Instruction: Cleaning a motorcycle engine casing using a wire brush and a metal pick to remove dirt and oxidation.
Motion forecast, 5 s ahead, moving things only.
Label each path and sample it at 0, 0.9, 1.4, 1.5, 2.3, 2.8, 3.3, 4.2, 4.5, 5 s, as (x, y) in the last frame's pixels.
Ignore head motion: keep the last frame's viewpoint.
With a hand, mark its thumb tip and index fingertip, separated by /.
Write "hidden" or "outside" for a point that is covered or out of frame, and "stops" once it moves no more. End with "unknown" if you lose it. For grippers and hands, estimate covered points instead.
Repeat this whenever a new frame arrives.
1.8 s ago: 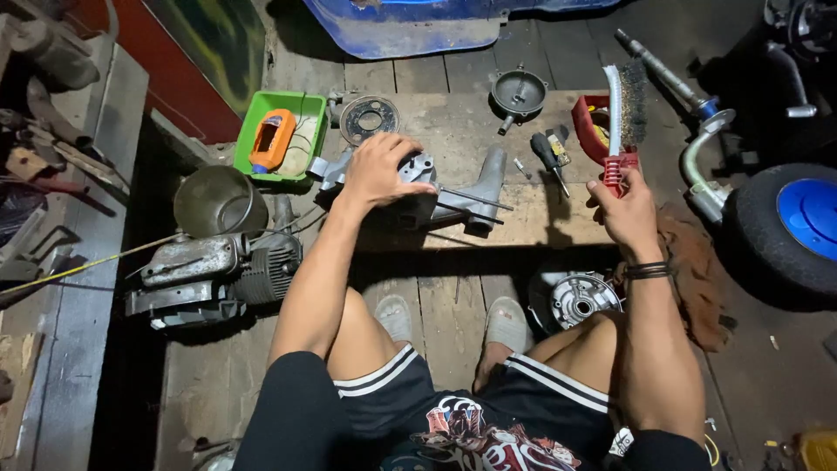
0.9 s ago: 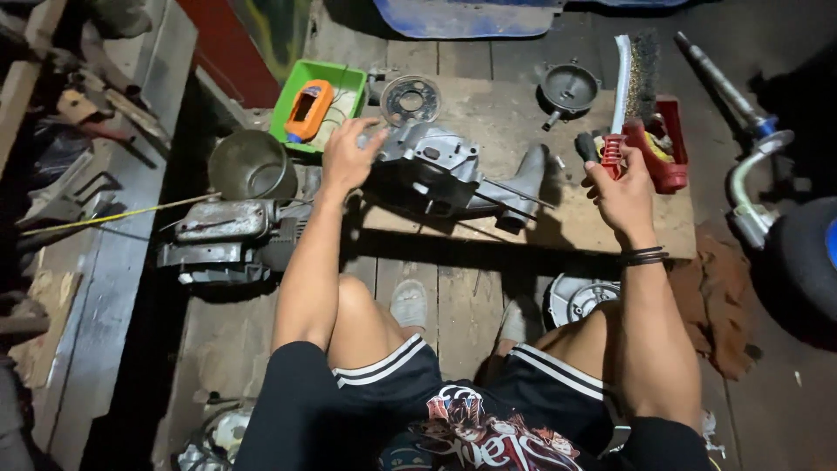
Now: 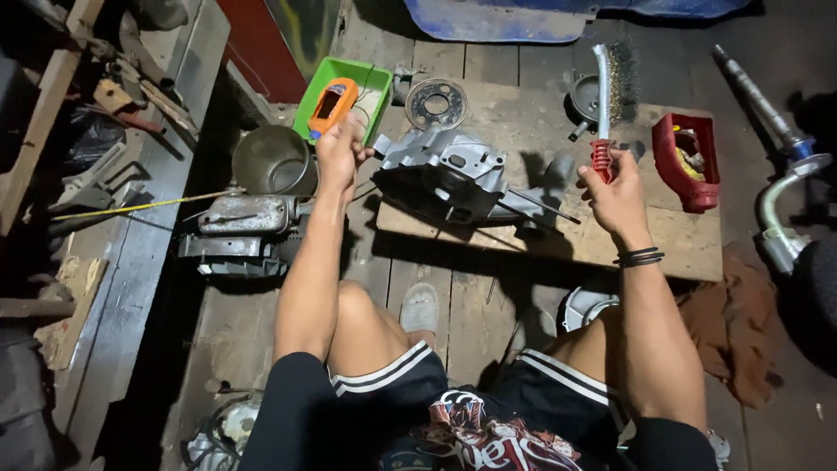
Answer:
wire brush with red handle: (605, 115) (593, 128) (600, 130) stops
left hand: (350, 114)/(356, 130) (410, 143)/(406, 131) (431, 152)/(432, 129) (431, 153)/(433, 132) (432, 156)/(434, 137) (432, 156)/(434, 138) (430, 155)/(433, 139) (423, 152)/(421, 138) stops
right hand: (584, 170)/(601, 156) (580, 184)/(589, 169) (585, 186)/(594, 171) (584, 186)/(593, 172) (584, 189)/(595, 173) stops

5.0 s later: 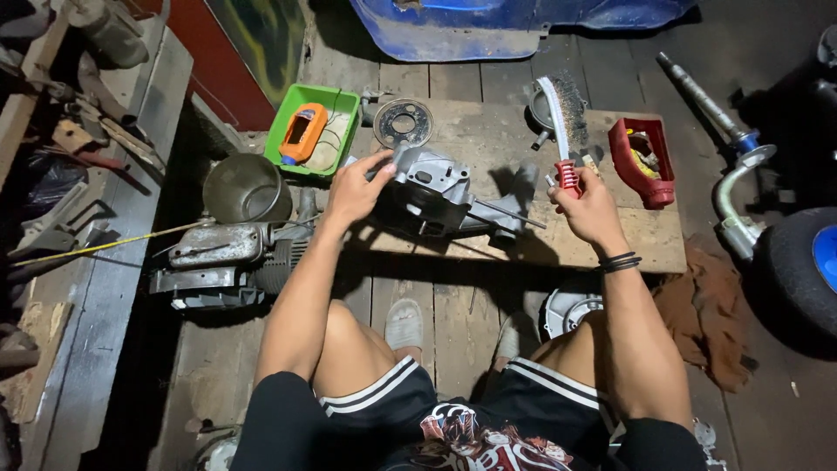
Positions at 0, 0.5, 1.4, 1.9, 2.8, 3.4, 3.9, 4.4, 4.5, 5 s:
wire brush with red handle: (562, 140) (562, 141) (561, 141) (563, 142) (564, 141) (570, 140) (566, 141) (572, 137) (578, 132) (582, 141)
left hand: (391, 170)/(391, 155) (391, 170)/(391, 156) (392, 171)/(391, 157) (394, 173)/(392, 156) (390, 170)/(389, 158) (380, 151)/(377, 169) (366, 154)/(363, 133) (405, 146)/(408, 132) (411, 151)/(414, 136) (435, 141)/(438, 132)
right hand: (555, 194)/(564, 179) (554, 195)/(563, 179) (551, 195)/(560, 180) (555, 194)/(563, 179) (558, 197)/(565, 180) (564, 188)/(567, 177) (563, 194)/(566, 178) (567, 189)/(572, 171) (568, 184)/(567, 172) (578, 183)/(592, 178)

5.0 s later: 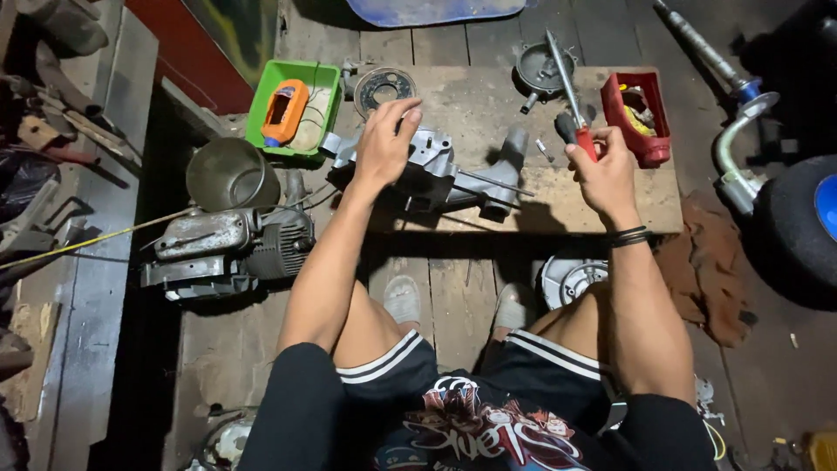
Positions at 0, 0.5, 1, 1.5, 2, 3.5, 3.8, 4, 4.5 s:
wire brush with red handle: (573, 102) (593, 93) (630, 95) (568, 148) (508, 172) (551, 145) (494, 185) (549, 144) (563, 149)
grey engine casing with arm and studs: (416, 170) (413, 174) (409, 176) (401, 192) (396, 191) stops
left hand: (418, 112)/(421, 102) (448, 163)/(423, 140) (447, 229)/(418, 169) (433, 268)/(428, 221) (429, 272)/(421, 235) (431, 275)/(417, 243) (435, 273)/(417, 242) stops
right hand: (569, 147)/(584, 141) (595, 138)/(591, 144) (637, 133)/(636, 126) (601, 156)/(610, 156) (529, 171)/(548, 172) (573, 145)/(599, 141) (519, 177)/(540, 173) (575, 145)/(603, 143) (596, 150)/(618, 144)

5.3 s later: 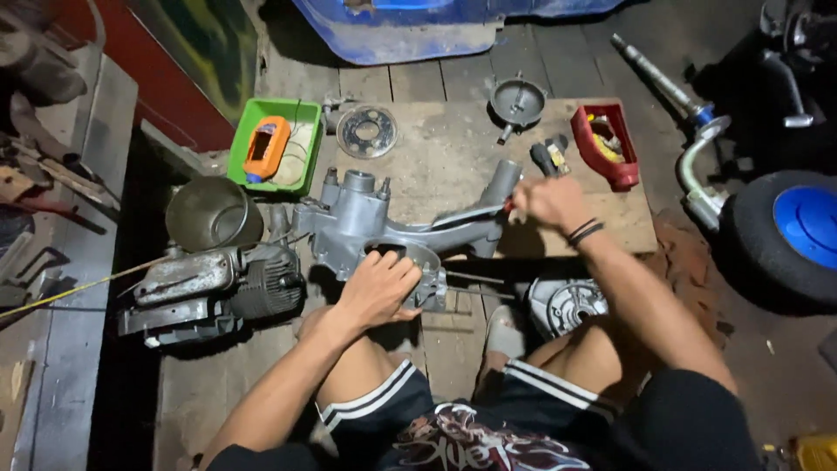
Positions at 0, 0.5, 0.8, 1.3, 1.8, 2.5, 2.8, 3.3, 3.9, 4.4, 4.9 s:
wire brush with red handle: (484, 211) (491, 199) (501, 193) (480, 206) (501, 193) (521, 180) (515, 181) (521, 190) (531, 191) (550, 197) (544, 188)
right hand: (515, 194)/(536, 198) (524, 186)/(548, 189) (537, 177)/(554, 177) (515, 187)/(534, 199) (535, 176)/(550, 180) (565, 154)/(571, 164) (565, 141)/(585, 171) (560, 176)/(574, 187) (572, 201)/(575, 199) (589, 187)/(596, 201) (580, 184)/(592, 199)

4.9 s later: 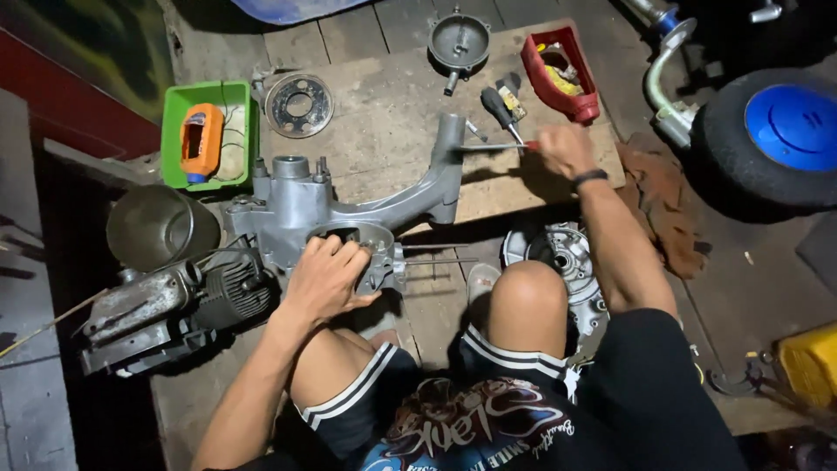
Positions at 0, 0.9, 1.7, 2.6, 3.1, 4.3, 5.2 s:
wire brush with red handle: (504, 147) (482, 154) (488, 151) (497, 150) (543, 135) (471, 138) (446, 157)
left hand: (382, 293)/(365, 254) (376, 295)/(361, 254) (376, 291)/(361, 251) (379, 293)/(363, 251) (377, 292)/(362, 248) (367, 291)/(368, 274) (367, 296)/(369, 271)
right hand: (540, 137)/(554, 151) (514, 138)/(527, 154) (519, 137)/(525, 154) (532, 141)/(541, 153) (580, 131)/(585, 129) (534, 99)/(551, 91) (472, 137)/(507, 116)

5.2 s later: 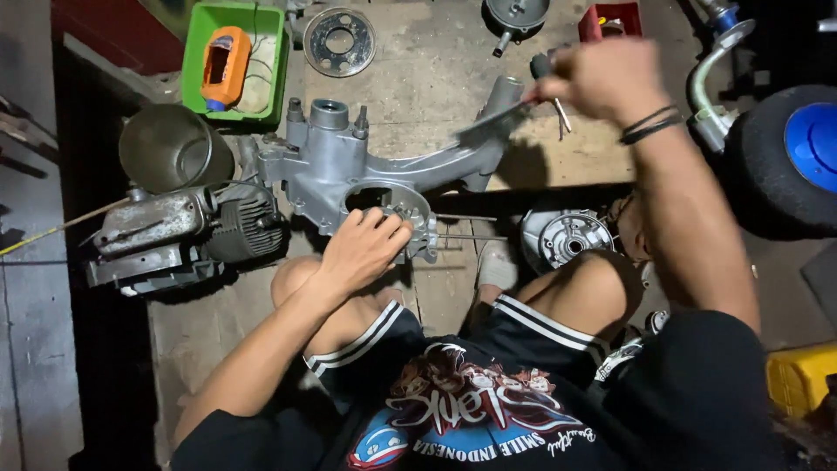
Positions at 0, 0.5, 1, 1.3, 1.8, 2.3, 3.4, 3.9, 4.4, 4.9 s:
wire brush with red handle: (507, 113) (546, 81) (559, 59) (499, 112) (500, 131) stops
right hand: (528, 99)/(568, 82) (577, 65)/(619, 60) (597, 97)/(601, 82) (533, 136)/(540, 115) (534, 150)/(543, 132) (564, 123)/(571, 122) (353, 110)/(354, 100) (341, 111)/(348, 105) (342, 111)/(345, 99) (359, 97)/(373, 90)

